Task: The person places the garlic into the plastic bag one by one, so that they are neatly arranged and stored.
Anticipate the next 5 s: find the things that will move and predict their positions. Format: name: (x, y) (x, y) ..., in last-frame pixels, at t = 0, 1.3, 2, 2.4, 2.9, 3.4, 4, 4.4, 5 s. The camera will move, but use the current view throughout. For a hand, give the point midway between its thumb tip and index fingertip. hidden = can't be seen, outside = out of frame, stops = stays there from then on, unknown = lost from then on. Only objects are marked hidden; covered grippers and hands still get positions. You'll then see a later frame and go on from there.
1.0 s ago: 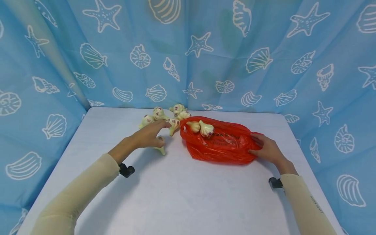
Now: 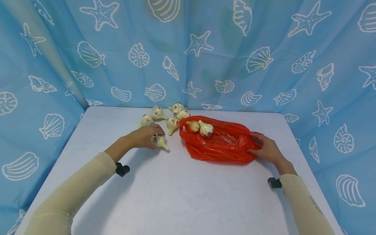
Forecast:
white garlic bulb: (160, 140) (162, 134) (161, 131) (164, 132) (164, 134) (163, 134) (158, 135) stops
left hand: (166, 141) (165, 132) (165, 129) (169, 131) (171, 135) (168, 132) (162, 132) stops

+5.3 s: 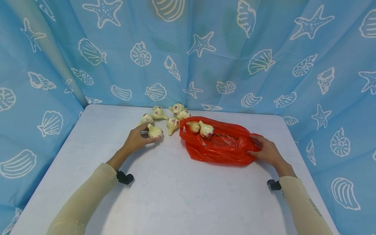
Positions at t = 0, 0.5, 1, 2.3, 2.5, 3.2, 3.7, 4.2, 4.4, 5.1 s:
white garlic bulb: (155, 133) (155, 130) (161, 126) (202, 119) (207, 120) (223, 128) (224, 134) (225, 133) (224, 132) (221, 132)
left hand: (159, 130) (160, 131) (166, 128) (205, 118) (211, 121) (226, 128) (228, 135) (229, 134) (228, 133) (224, 132)

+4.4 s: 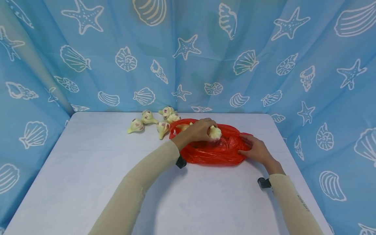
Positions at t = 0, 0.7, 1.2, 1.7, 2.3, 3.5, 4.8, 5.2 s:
left hand: (218, 134) (214, 133) (214, 133) (214, 132) (208, 125) (154, 119) (142, 125) (143, 125)

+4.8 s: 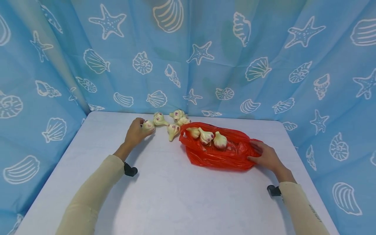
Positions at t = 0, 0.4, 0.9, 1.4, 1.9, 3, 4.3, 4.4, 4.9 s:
white garlic bulb: (147, 127) (149, 128) (153, 128) (157, 129) (156, 129) (161, 119) (208, 116) (212, 117) (229, 129)
left hand: (153, 126) (154, 126) (156, 127) (162, 128) (160, 128) (166, 119) (211, 116) (215, 117) (233, 129)

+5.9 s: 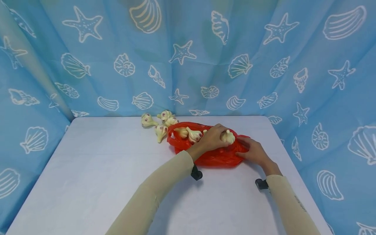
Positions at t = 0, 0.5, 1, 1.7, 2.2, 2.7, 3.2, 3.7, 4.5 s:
left hand: (230, 136) (230, 138) (228, 137) (227, 137) (222, 133) (203, 131) (199, 137) (202, 137) (205, 133)

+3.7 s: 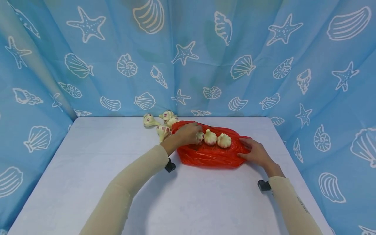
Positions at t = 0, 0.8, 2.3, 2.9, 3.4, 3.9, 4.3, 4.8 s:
left hand: (204, 137) (206, 134) (210, 128) (174, 113) (160, 123) (157, 124) (154, 124) (153, 121)

